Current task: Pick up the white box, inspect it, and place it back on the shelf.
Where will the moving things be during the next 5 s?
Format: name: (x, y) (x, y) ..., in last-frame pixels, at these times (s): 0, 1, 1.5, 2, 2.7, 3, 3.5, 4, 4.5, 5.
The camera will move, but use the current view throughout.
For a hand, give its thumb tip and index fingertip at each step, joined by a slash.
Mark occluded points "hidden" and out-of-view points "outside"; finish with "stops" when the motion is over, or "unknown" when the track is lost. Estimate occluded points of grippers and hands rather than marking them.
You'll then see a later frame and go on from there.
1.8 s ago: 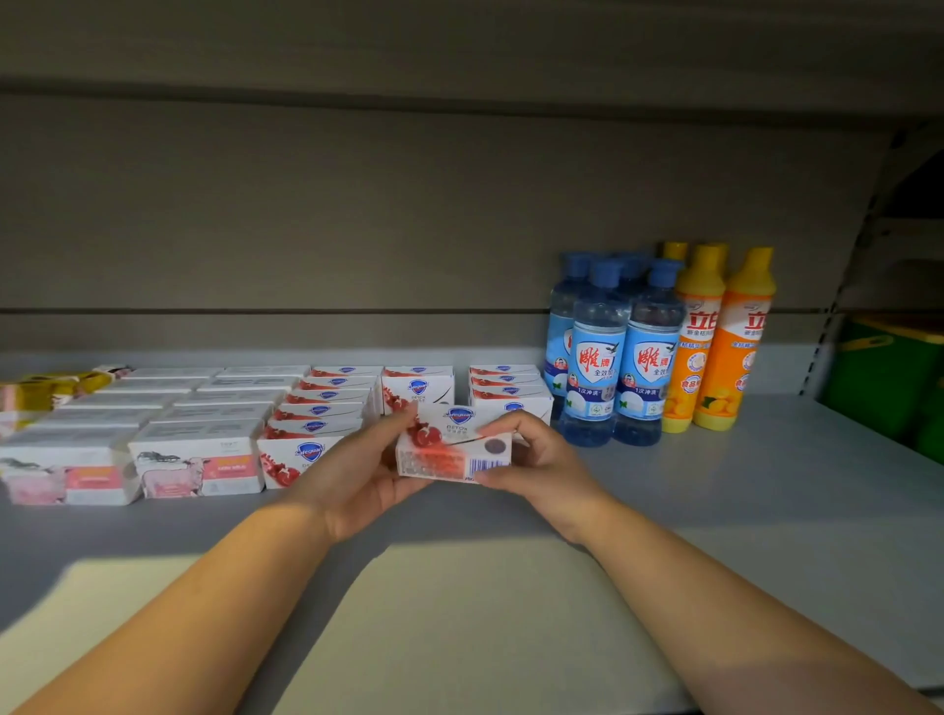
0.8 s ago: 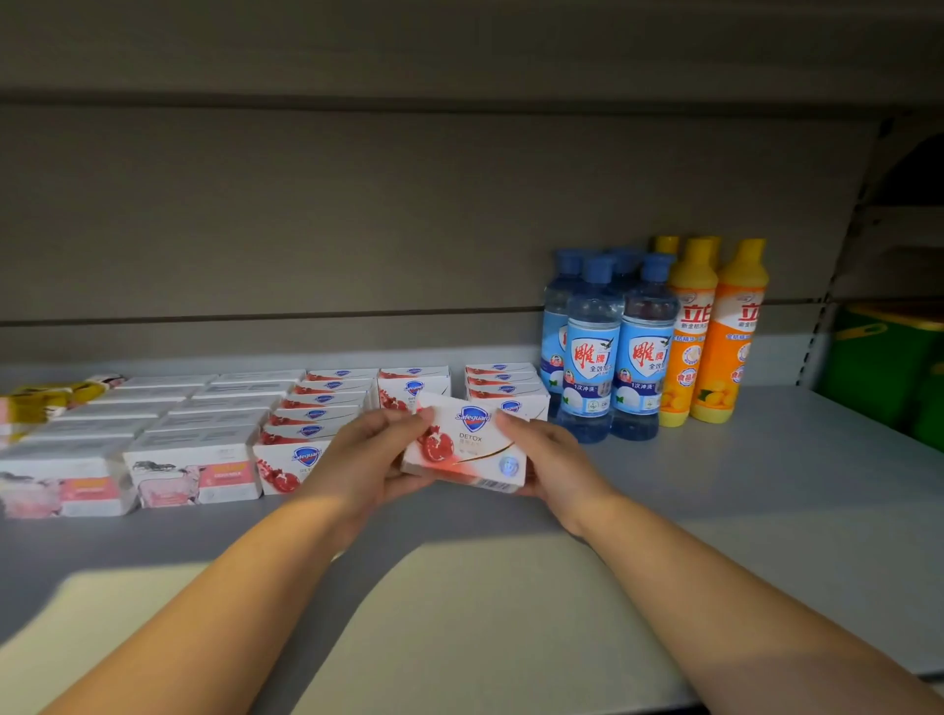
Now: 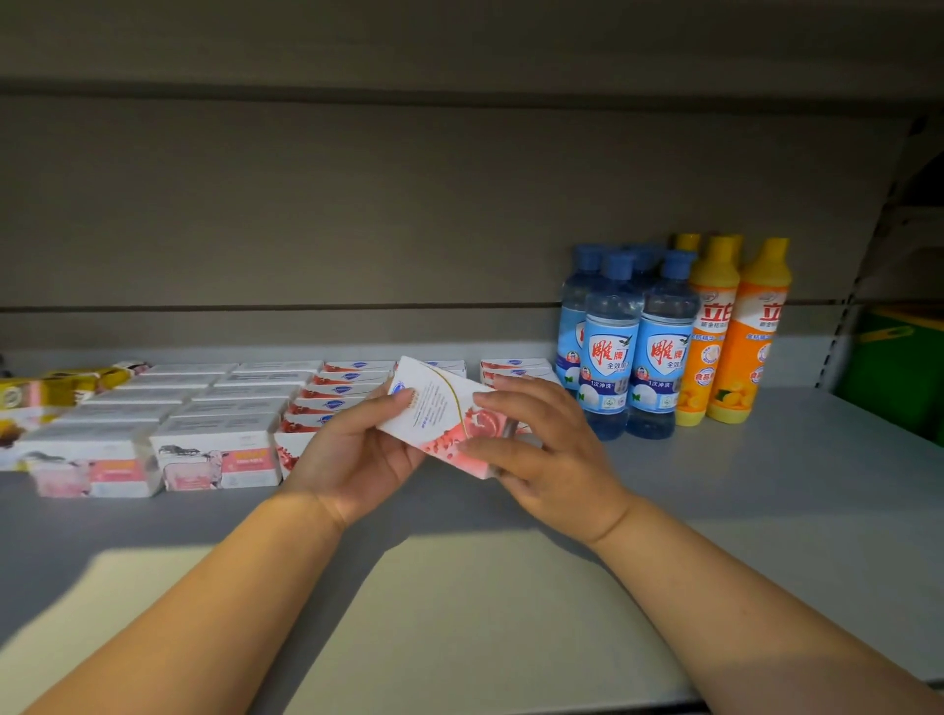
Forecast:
white pomegranate soap box: (445, 417) (434, 435) (438, 443) (452, 449) (501, 478) (485, 479) (512, 430) (514, 423) (546, 416) (546, 416)
white pomegranate soap box: (445, 367) (445, 367) (445, 367) (445, 367) (445, 367) (445, 367) (445, 367) (445, 367) (445, 367) (402, 379)
left hand: (412, 393)/(443, 373) (405, 375)/(428, 363) (403, 368)/(437, 384) (435, 406)/(447, 411) (489, 503)/(483, 463) (475, 508)/(472, 472) (467, 508)/(459, 474) (467, 509)/(459, 467) (465, 510)/(459, 467) (467, 503)/(460, 456)
right hand: (483, 437)/(462, 430) (467, 471)/(426, 454) (443, 485)/(436, 432) (499, 405)/(465, 471) (527, 482)/(509, 439) (475, 490)/(471, 420) (505, 436)/(507, 381) (500, 430)/(502, 377) (495, 426)/(510, 365) (431, 384)/(430, 365)

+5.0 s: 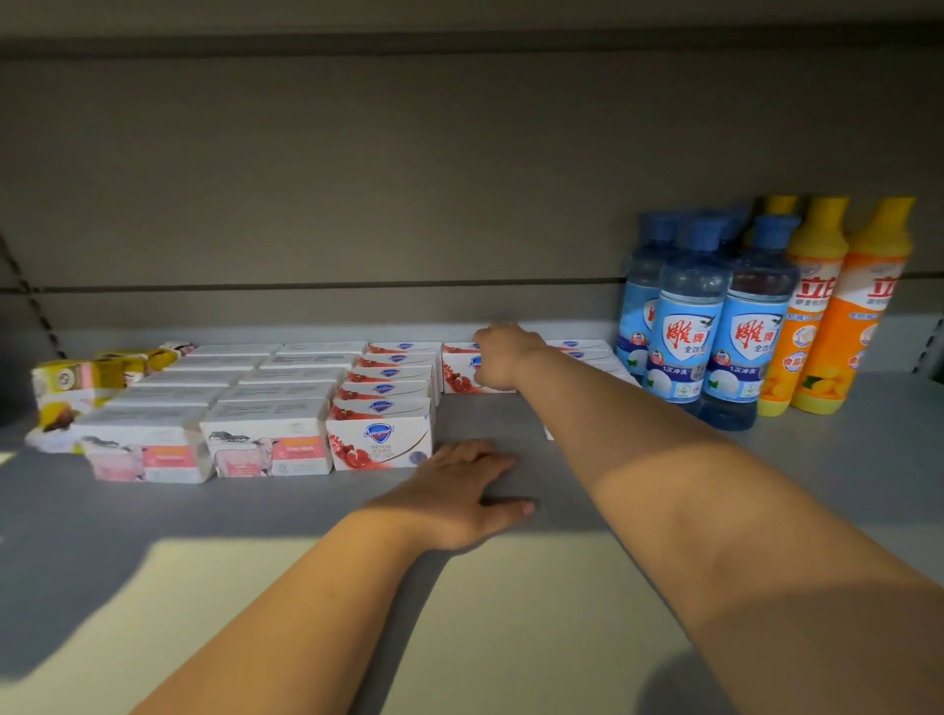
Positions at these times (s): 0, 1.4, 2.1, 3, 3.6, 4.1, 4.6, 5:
white pomegranate soap box: (475, 369) (532, 425) (539, 413) (548, 422) (521, 468) (556, 434) (554, 451) (549, 416)
left hand: (529, 499)/(517, 446) (517, 404)/(520, 413) (509, 419)/(482, 342) (518, 431)/(508, 367) (524, 475)/(534, 422) (560, 470)/(534, 378) (518, 380)/(533, 423) (508, 386)/(529, 392)
right hand: (482, 367)/(480, 346) (558, 442)/(568, 429) (577, 438)/(573, 393) (576, 430)/(571, 416) (535, 492)/(538, 440) (597, 407)/(579, 418) (563, 447)/(564, 529) (571, 433)/(587, 416)

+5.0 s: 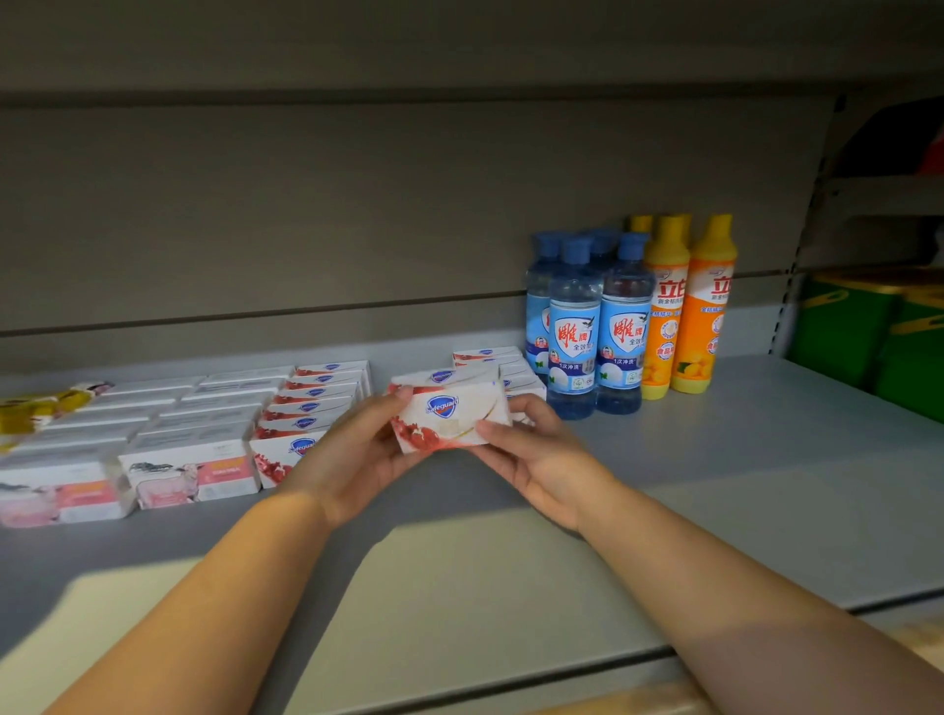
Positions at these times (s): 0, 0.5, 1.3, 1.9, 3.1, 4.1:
white pomegranate soap box: (450, 411) (429, 433) (445, 434) (511, 464) (515, 418) (515, 418)
white pomegranate soap box: (289, 453) (289, 453) (289, 453) (289, 453) (303, 446) (419, 419)
left hand: (411, 388)/(437, 394) (422, 418)/(414, 365) (421, 422)/(435, 418) (459, 495)/(438, 473) (336, 455)/(325, 404) (415, 395)/(424, 396)
right hand: (472, 425)/(486, 409) (483, 462)/(457, 406) (480, 484)/(452, 423) (484, 480)/(477, 411) (465, 468)/(449, 451) (448, 427)/(442, 423)

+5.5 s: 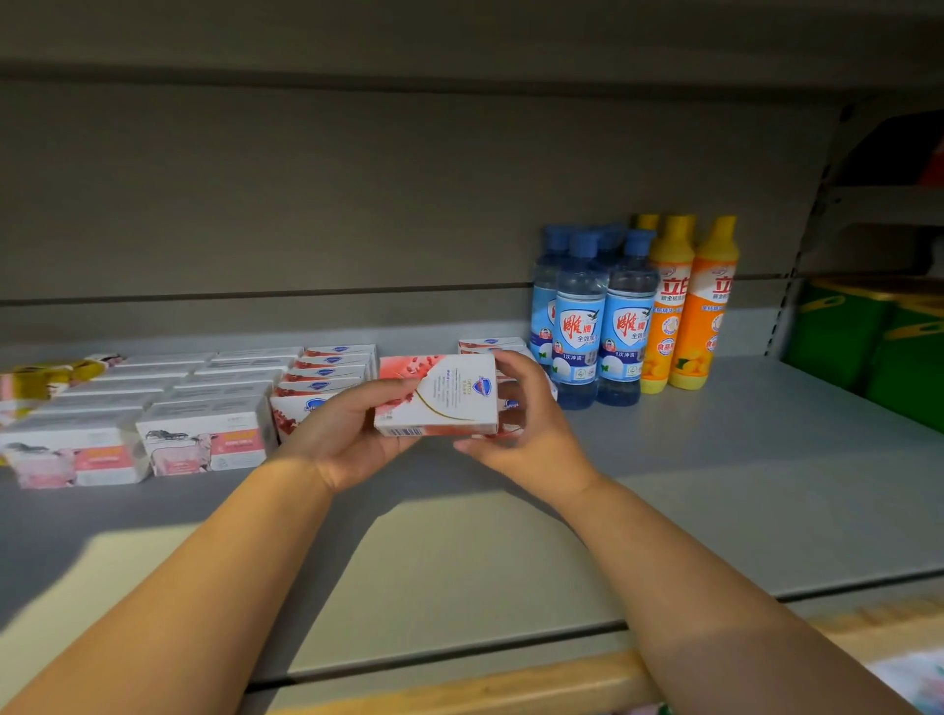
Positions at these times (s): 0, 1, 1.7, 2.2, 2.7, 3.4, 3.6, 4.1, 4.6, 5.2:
white pomegranate soap box: (437, 395) (457, 381) (458, 411) (463, 383) (463, 406) (449, 390) (462, 381) (461, 428) (416, 450) (436, 389)
left hand: (420, 389)/(444, 373) (419, 388)/(425, 368) (447, 421)/(453, 383) (437, 390)/(422, 356) (403, 373)/(444, 412) (362, 334)/(424, 351) (430, 382)/(432, 350) (406, 368)/(438, 451) (396, 445)/(401, 426) (408, 397)/(406, 361)
right hand: (452, 445)/(482, 353) (473, 403)/(479, 377) (458, 432)/(467, 371) (466, 414)/(471, 401) (453, 428)/(461, 388) (459, 424)/(462, 378) (477, 396)/(481, 380) (479, 413)/(462, 445) (454, 473)/(450, 412) (474, 465)/(458, 450)

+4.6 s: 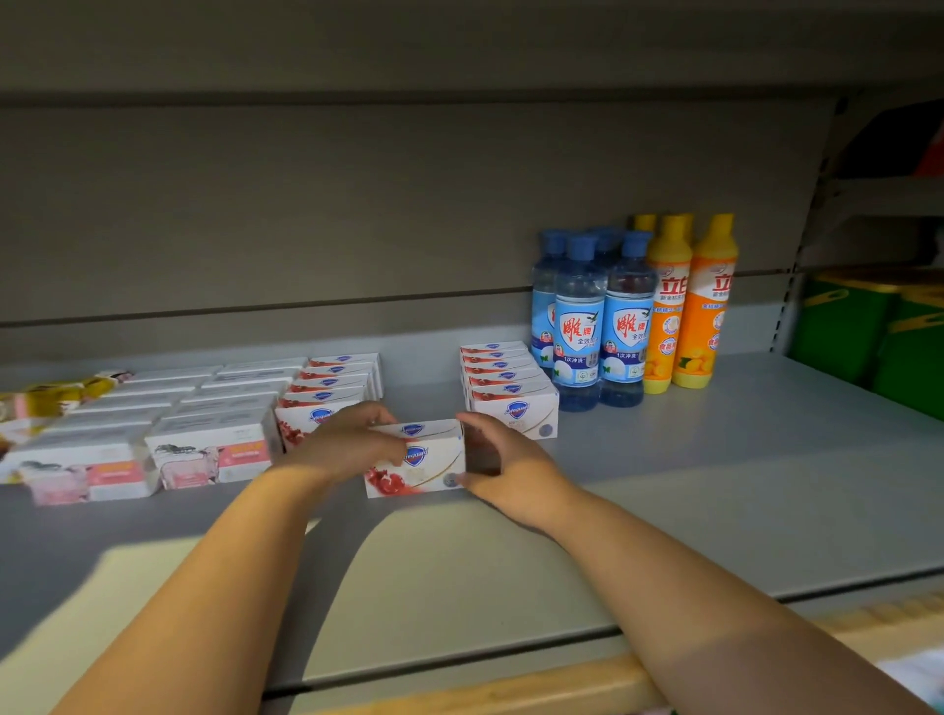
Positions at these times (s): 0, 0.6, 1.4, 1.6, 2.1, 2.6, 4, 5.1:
white pomegranate soap box: (415, 458) (439, 396) (450, 365) (434, 361) stops
white pomegranate soap box: (310, 420) (310, 420) (310, 420) (310, 420) (349, 407) (449, 396) (465, 404) (469, 395)
left hand: (400, 452)/(404, 434) (411, 404)/(409, 368) (434, 379)/(427, 337) (395, 383)/(379, 355) (363, 416)/(366, 394) (429, 382)/(442, 380) (468, 401)/(452, 391) (452, 394)/(459, 386)
right hand: (458, 479)/(452, 418) (478, 470)/(462, 456) (476, 465)/(461, 453) (477, 464)/(461, 452) (479, 464)/(467, 449) (464, 432)/(463, 419) (512, 372)/(466, 425) (479, 397)/(485, 387)

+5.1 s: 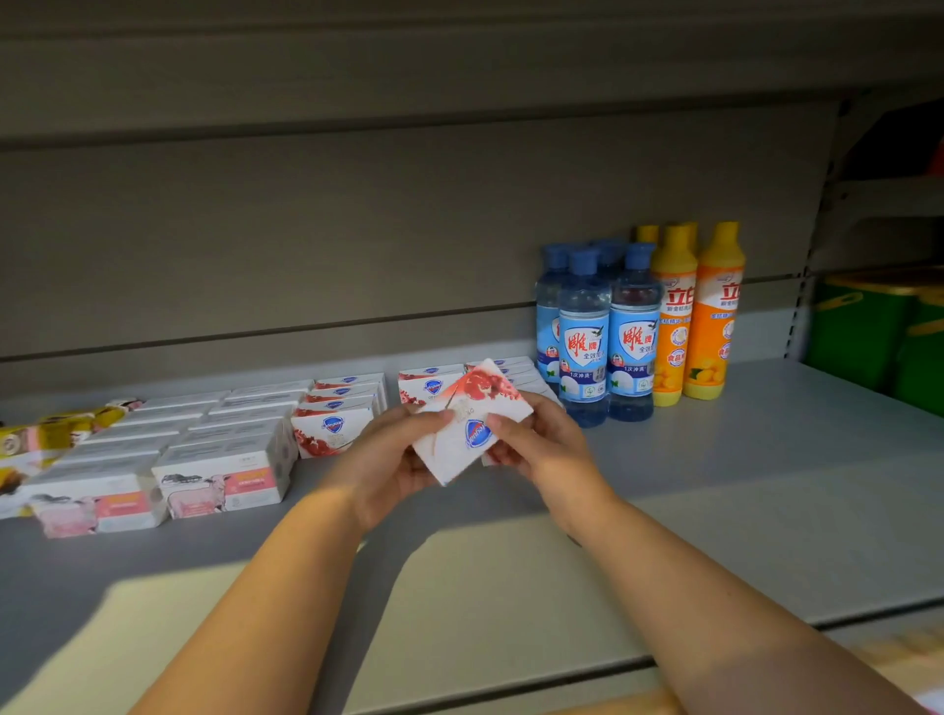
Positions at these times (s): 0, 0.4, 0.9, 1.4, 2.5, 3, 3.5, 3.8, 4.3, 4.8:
white pomegranate soap box: (470, 420) (452, 418) (464, 414) (450, 437) (412, 470) (433, 425) (443, 401) (439, 402) (439, 402) hidden
white pomegranate soap box: (330, 429) (330, 429) (330, 429) (330, 429) (330, 429) (330, 429) (330, 429) (330, 429) (322, 436) (434, 417)
left hand: (454, 418)/(462, 408) (462, 427)/(477, 418) (442, 441)/(458, 396) (440, 428)/(467, 461) (396, 471)/(384, 444) (423, 430)/(408, 394) (428, 405)/(417, 379) (442, 406)/(423, 364) (350, 442)/(353, 401) (427, 392)/(435, 398)
right hand: (482, 419)/(489, 408) (470, 432)/(471, 418) (509, 431)/(489, 391) (456, 465)/(479, 387) (476, 502)/(460, 465) (478, 496)/(465, 474) (474, 490)/(460, 470) (476, 488)/(462, 469) (478, 491)/(465, 479) (472, 442)/(467, 452)

